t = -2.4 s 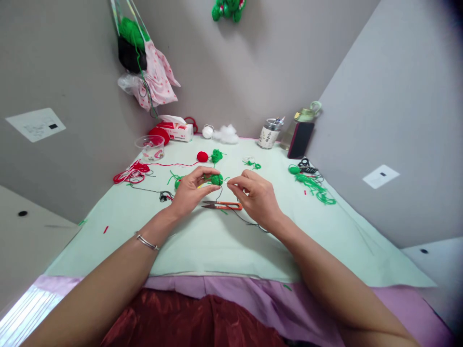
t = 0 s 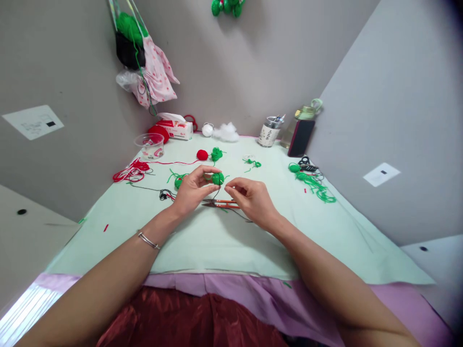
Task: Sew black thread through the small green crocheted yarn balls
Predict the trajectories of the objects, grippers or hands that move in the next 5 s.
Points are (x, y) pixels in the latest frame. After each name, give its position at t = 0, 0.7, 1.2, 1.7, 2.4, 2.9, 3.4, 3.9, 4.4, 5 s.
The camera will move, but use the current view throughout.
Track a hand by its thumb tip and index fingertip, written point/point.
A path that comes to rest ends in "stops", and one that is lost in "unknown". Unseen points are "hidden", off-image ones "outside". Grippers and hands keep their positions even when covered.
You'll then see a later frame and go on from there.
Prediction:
black thread with needle: (233, 209) (240, 214) (242, 215) (243, 217) (245, 218) (243, 217) (241, 216) (221, 196) (221, 195) (269, 222)
left hand: (221, 187)/(220, 174) (220, 189)/(221, 177) (220, 191)/(225, 183) (223, 189)/(222, 178) (222, 186)/(219, 174) (221, 186)/(221, 173) (221, 188)/(223, 176) (224, 188)/(217, 178) (224, 186)/(217, 176) (225, 188)/(216, 180)
right hand: (227, 189)/(226, 194) (229, 184)/(228, 186) (226, 187)/(227, 190) (225, 183)/(228, 186) (225, 184)/(223, 185) (226, 185)/(226, 191) stops

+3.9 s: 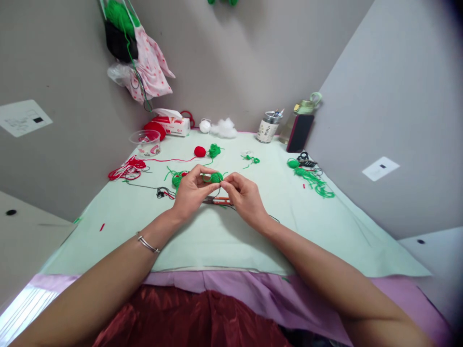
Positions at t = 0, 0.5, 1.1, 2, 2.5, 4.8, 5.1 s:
small green crocheted ball: (216, 178) (216, 176) (217, 177) (223, 185) (223, 188) (137, 148) (188, 153)
black thread with needle: (218, 193) (218, 192) (268, 218) (248, 212) (253, 176) hidden (244, 176)
left hand: (222, 184)/(215, 175) (222, 183)/(214, 173) (223, 184)/(214, 177) (228, 194)/(222, 181) (225, 193)/(224, 185) (140, 145)/(134, 143) (185, 153)/(185, 149)
right hand: (222, 183)/(226, 190) (224, 182)/(225, 189) (221, 183)/(225, 190) (227, 180)/(227, 182) (292, 142)/(302, 152) unknown

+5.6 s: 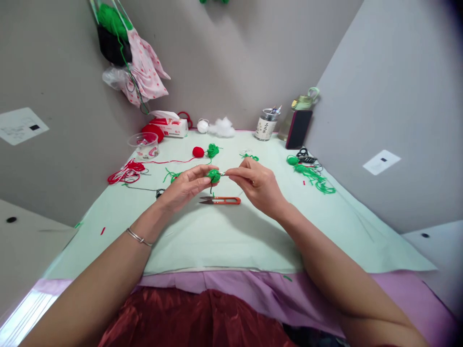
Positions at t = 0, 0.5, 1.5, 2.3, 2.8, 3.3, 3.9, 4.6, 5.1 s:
small green crocheted ball: (213, 176) (218, 183) (220, 183) (218, 182) (216, 183) (215, 181) (215, 182) (212, 181) (192, 166)
black thread with needle: (228, 176) (227, 175) (238, 183) (228, 177) (223, 192) (224, 191) (226, 194) (235, 172) (240, 180)
left hand: (212, 179)/(217, 169) (218, 184)/(221, 179) (220, 188)/(221, 178) (219, 187)/(219, 178) (222, 190)/(213, 180) (221, 190)/(211, 179) (221, 188)/(212, 179) (212, 184)/(210, 176) (196, 169)/(190, 160)
right hand: (233, 175)/(225, 175) (231, 175)/(225, 177) (232, 174)/(228, 175) (234, 181)/(229, 187) (230, 183)/(227, 188) (223, 184)/(225, 187) (223, 184)/(226, 187) (274, 141)/(276, 151) (283, 143)/(281, 145)

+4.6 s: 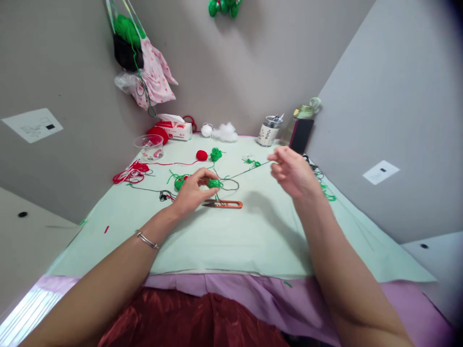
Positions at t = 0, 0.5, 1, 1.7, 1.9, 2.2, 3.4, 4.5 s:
small green crocheted ball: (215, 184) (197, 169) (205, 174) (223, 187) (221, 186) (220, 187) (213, 180) (217, 182)
black thread with needle: (238, 176) (243, 184) (240, 182) (243, 184) (245, 186) (235, 199) (227, 197) (241, 196)
left hand: (215, 187)/(214, 179) (200, 172)/(195, 163) (210, 180)/(206, 172) (226, 195)/(222, 183) (225, 194)/(219, 179) (227, 194)/(220, 182) (215, 176)/(216, 175) (222, 188)/(219, 178)
right hand: (277, 148)/(278, 158) (285, 150)/(283, 152) (236, 173)/(235, 180) (248, 161)/(246, 168) (243, 167)/(244, 174) (227, 188)/(225, 190) (225, 187)/(224, 191) (249, 164)/(249, 167)

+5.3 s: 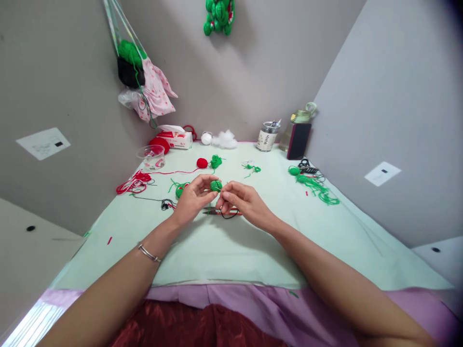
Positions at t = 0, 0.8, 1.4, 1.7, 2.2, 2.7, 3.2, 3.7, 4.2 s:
small green crocheted ball: (216, 186) (214, 182) (216, 185) (215, 184) (216, 185) (215, 185) (215, 187) (222, 199) (221, 198)
black thread with needle: (227, 213) (223, 210) (224, 211) (224, 211) (224, 211) (224, 210) (223, 209) (237, 205) (230, 212)
left hand: (220, 193)/(217, 181) (216, 185)/(212, 178) (219, 189)/(212, 184) (217, 188)/(213, 179) (219, 188)/(212, 183) (220, 189)/(215, 182) (219, 190)/(216, 181) (227, 203)/(227, 194) (226, 201)/(227, 196)
right hand: (222, 193)/(222, 200) (220, 196)/(220, 201) (221, 194)/(222, 199) (222, 194)/(219, 196) (221, 193)/(222, 197) (220, 191)/(226, 197) (223, 190)/(224, 193) (248, 167)/(247, 172) (223, 194)/(225, 199)

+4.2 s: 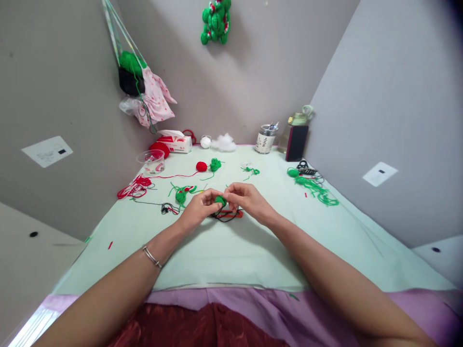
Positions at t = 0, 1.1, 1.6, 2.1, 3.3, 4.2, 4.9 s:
small green crocheted ball: (220, 201) (220, 199) (219, 198) (221, 199) (216, 192) (222, 198) (222, 200)
black thread with needle: (229, 215) (230, 204) (251, 180) (250, 184) (226, 201) (240, 201) (235, 203)
left hand: (225, 205)/(226, 199) (223, 200)/(221, 196) (222, 200)/(221, 195) (225, 204)/(222, 195) (219, 192)/(218, 186) (222, 199)/(224, 193) (223, 199)/(225, 197)
right hand: (221, 197)/(224, 202) (231, 198)/(228, 202) (273, 165)/(271, 166) (229, 199)/(227, 201) (226, 195)/(227, 199) (237, 189)/(232, 195) (233, 197)/(229, 204)

